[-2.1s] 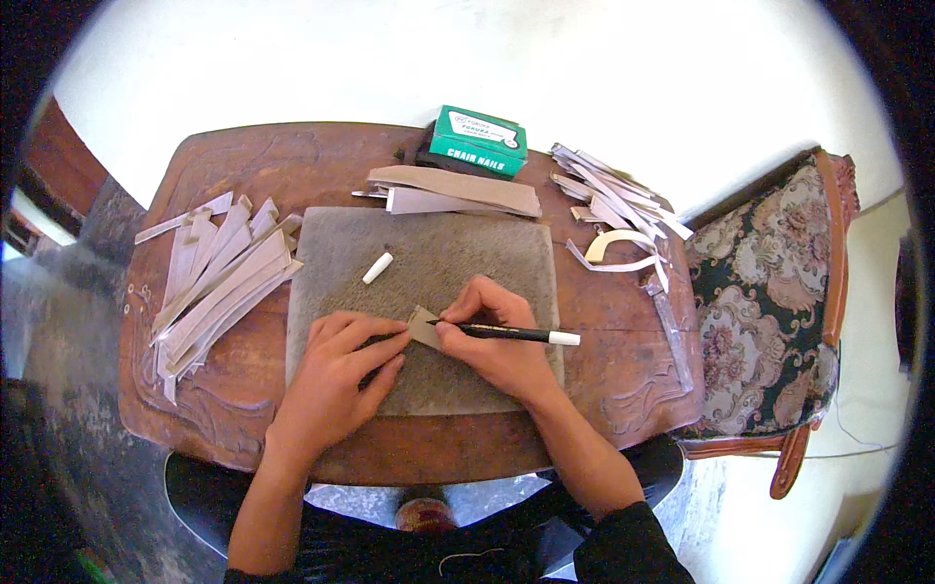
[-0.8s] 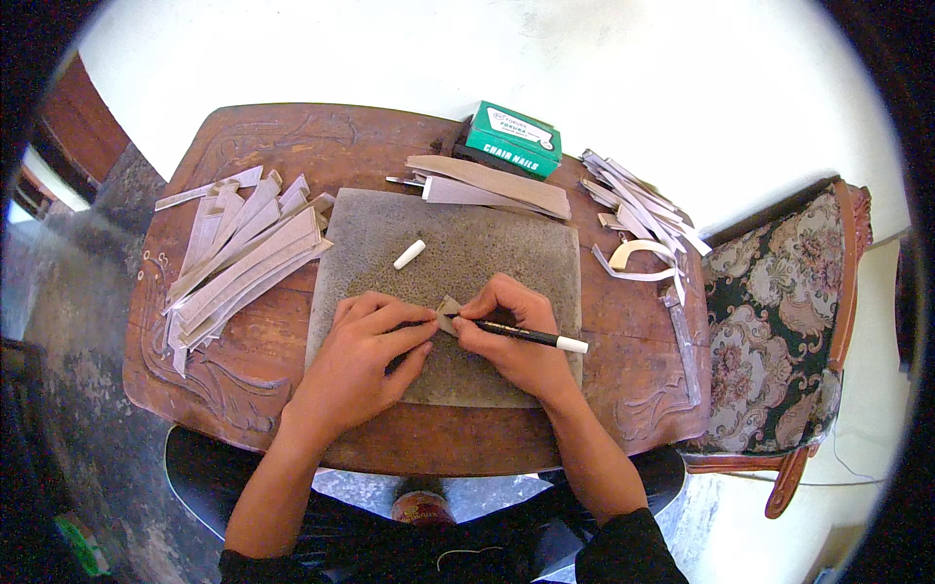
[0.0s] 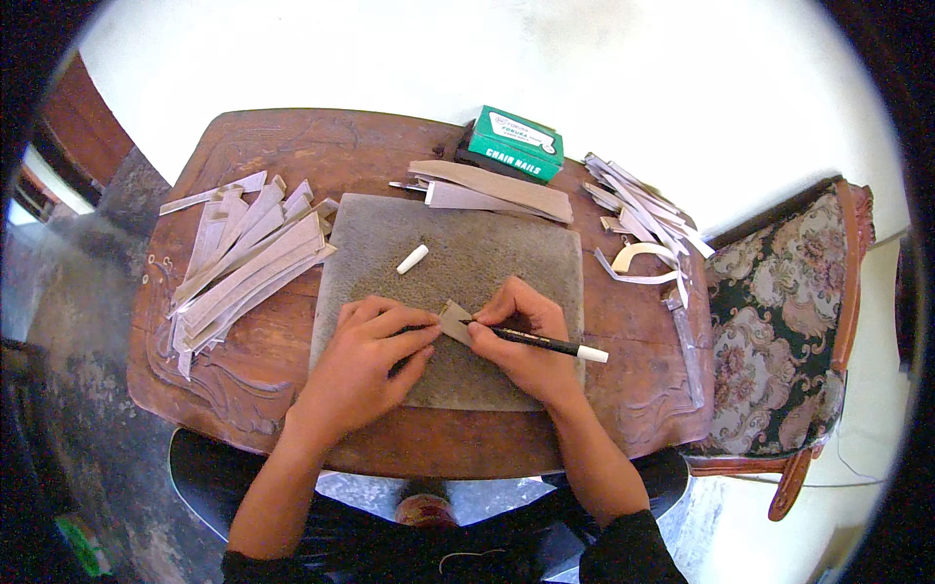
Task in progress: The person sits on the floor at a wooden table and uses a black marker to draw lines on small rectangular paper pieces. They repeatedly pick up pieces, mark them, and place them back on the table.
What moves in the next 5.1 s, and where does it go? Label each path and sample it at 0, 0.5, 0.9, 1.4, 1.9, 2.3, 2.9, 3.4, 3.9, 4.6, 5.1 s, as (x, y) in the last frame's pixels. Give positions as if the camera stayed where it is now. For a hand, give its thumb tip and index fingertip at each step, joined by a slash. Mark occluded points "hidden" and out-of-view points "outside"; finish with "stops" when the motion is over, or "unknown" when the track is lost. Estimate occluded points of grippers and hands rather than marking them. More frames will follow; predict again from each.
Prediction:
right hand: (470, 332)/(489, 324) (467, 335)/(487, 331) (465, 336)/(486, 330) (465, 337)/(487, 330) (475, 326)/(495, 320) (483, 333)/(501, 330) (476, 336)/(494, 334) (477, 340)/(497, 334) (475, 341)/(496, 332) (488, 339)/(508, 332) (484, 345)/(504, 338)

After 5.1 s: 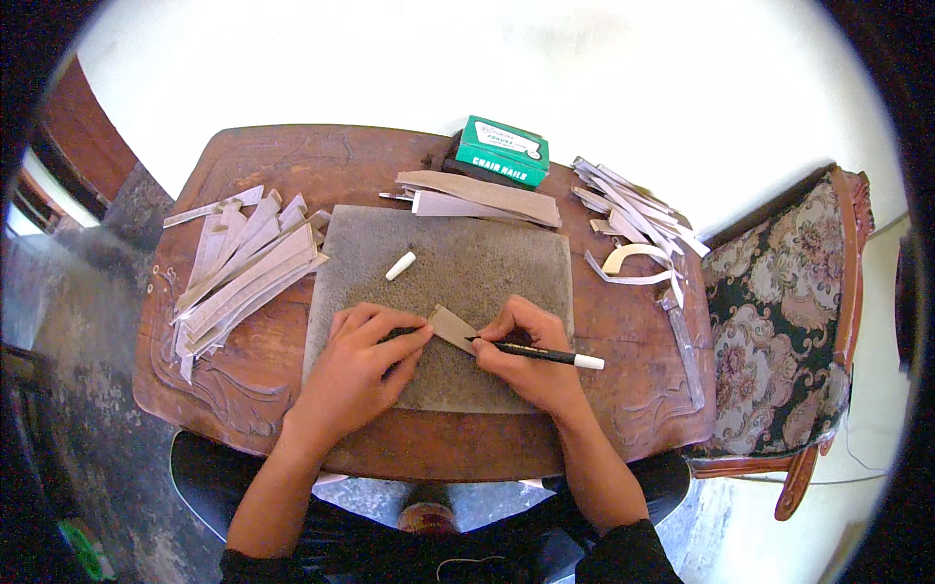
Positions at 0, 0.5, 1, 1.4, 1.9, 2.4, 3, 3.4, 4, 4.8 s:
black marker with white end: (538, 353) (537, 351) (536, 352) (534, 354) (543, 345) (551, 362) (545, 359) (545, 359) (544, 359) (564, 371)
right hand: (475, 349)/(494, 342) (474, 347)/(493, 341) (473, 348)/(493, 341) (474, 348)/(492, 341) (478, 340)/(494, 335) (487, 352)/(505, 345) (483, 353)/(503, 346) (483, 353)/(501, 345) (482, 353)/(502, 346) (498, 359)/(519, 356)

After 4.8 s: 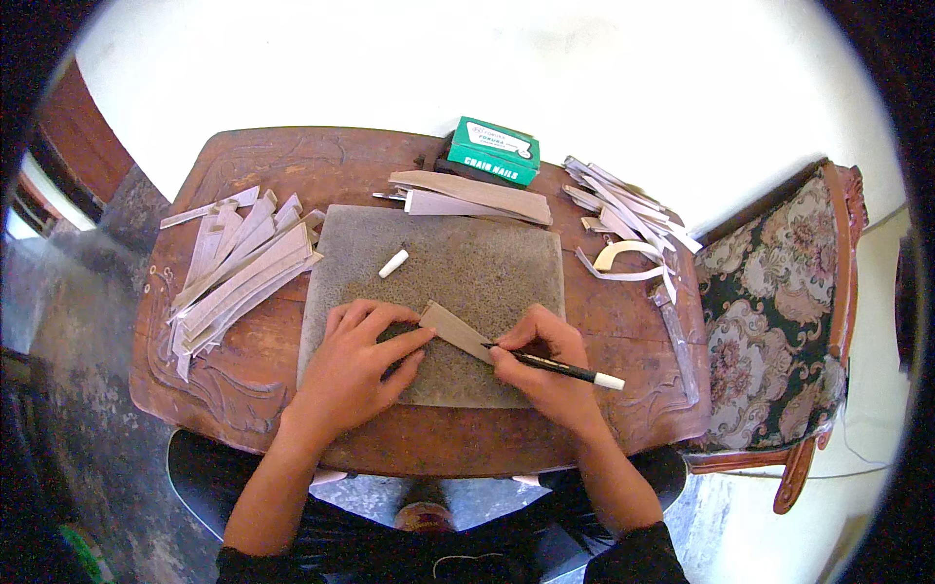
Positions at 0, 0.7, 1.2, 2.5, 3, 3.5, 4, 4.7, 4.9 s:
left hand: (410, 363)/(428, 334) (411, 366)/(429, 334) (410, 365)/(430, 333) (410, 362)/(429, 335) (409, 362)/(430, 332) (408, 362)/(430, 332) (450, 395)/(472, 353) stops

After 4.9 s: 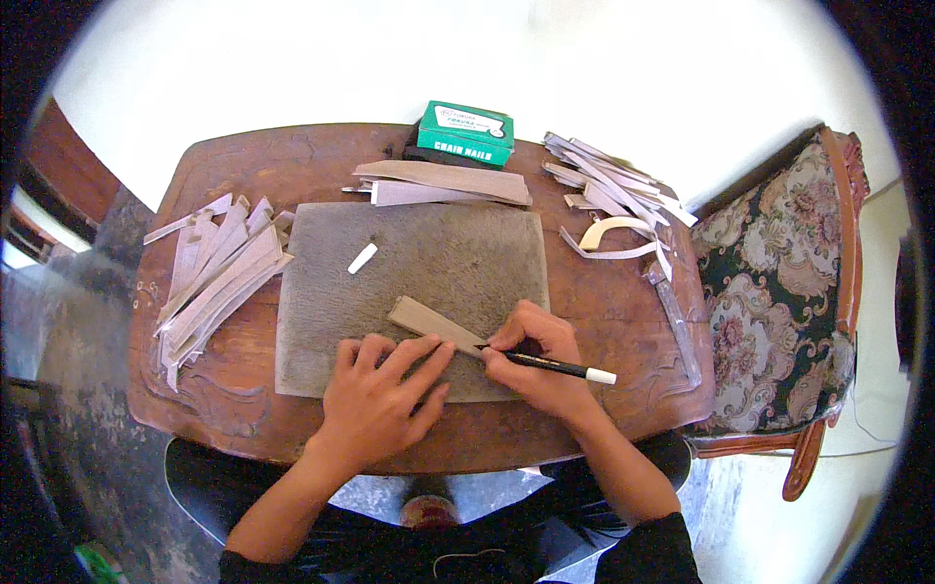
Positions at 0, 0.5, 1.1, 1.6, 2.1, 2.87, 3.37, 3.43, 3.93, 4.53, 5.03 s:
black marker with white end: (548, 364) (548, 363) (546, 362) (546, 362) (566, 374) (558, 366) (557, 367) (557, 367) (559, 367) stops
right hand: (484, 354)/(505, 347) (483, 354)/(503, 347) (482, 354)/(502, 347) (482, 355)/(503, 346) (498, 359)/(518, 351) (495, 357)/(515, 353) (495, 357)/(515, 354) (496, 357)/(516, 353) (495, 359)/(515, 353) (505, 363)/(525, 355) (504, 360)/(526, 355)

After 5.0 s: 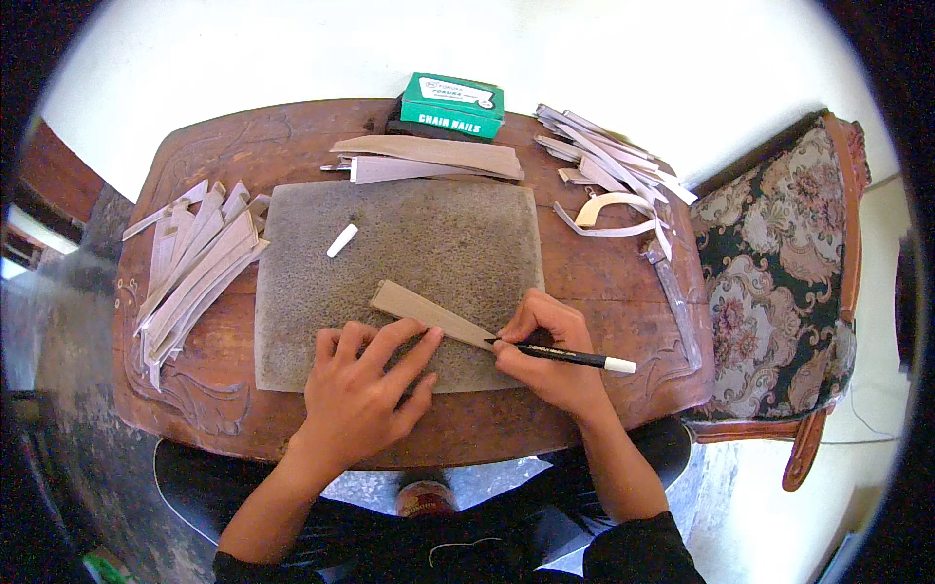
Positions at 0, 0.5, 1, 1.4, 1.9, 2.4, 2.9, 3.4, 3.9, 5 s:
black marker with white end: (562, 355) (566, 351) (569, 347) (569, 380) (561, 364) (562, 366) (563, 366) (593, 366) (580, 371) (577, 368)
left hand: (425, 382)/(437, 335) (425, 382)/(436, 335) (431, 380)/(445, 336) (440, 386)/(450, 341) (438, 391)/(448, 344) stops

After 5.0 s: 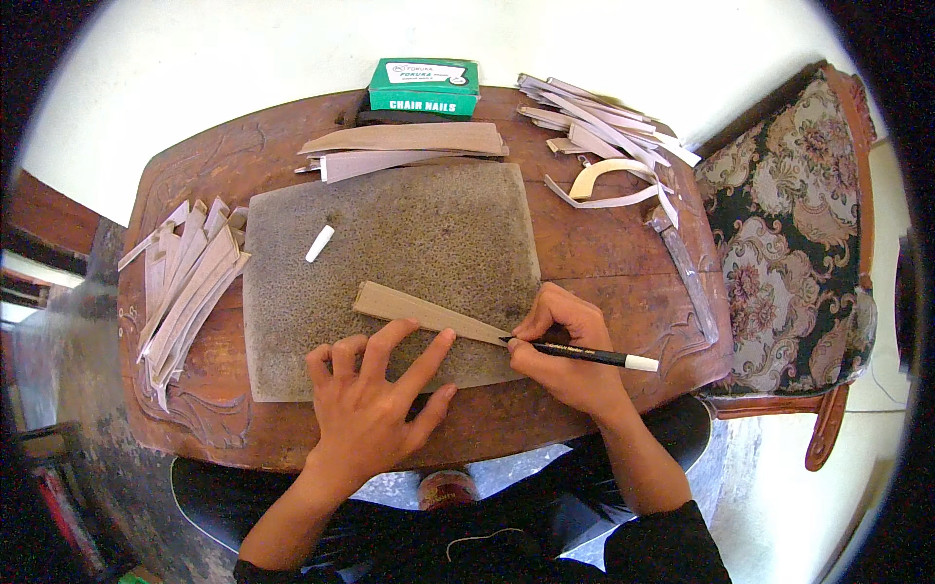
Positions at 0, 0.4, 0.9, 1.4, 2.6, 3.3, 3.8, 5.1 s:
black marker with white end: (581, 353) (580, 354) (643, 368) (591, 358) (603, 347) (559, 377) (596, 376) (487, 328)
tapered brown paper strip: (434, 317) (433, 316) (450, 320) (443, 318) (443, 317) (442, 315) (466, 309) (438, 303)
left hand: (443, 390)/(445, 337) (443, 388)/(445, 337) (442, 386)/(445, 336) (440, 390)/(442, 337) (440, 388)/(446, 335) (418, 368)/(427, 322) (378, 343)/(386, 301) (395, 344)/(406, 306)
right hand: (512, 347)/(536, 337) (512, 346)/(536, 336) (559, 360)/(584, 355) (521, 346)/(543, 341) (532, 337)/(552, 336) (516, 353)/(514, 323) (540, 347)/(537, 327) (441, 321)/(448, 278)

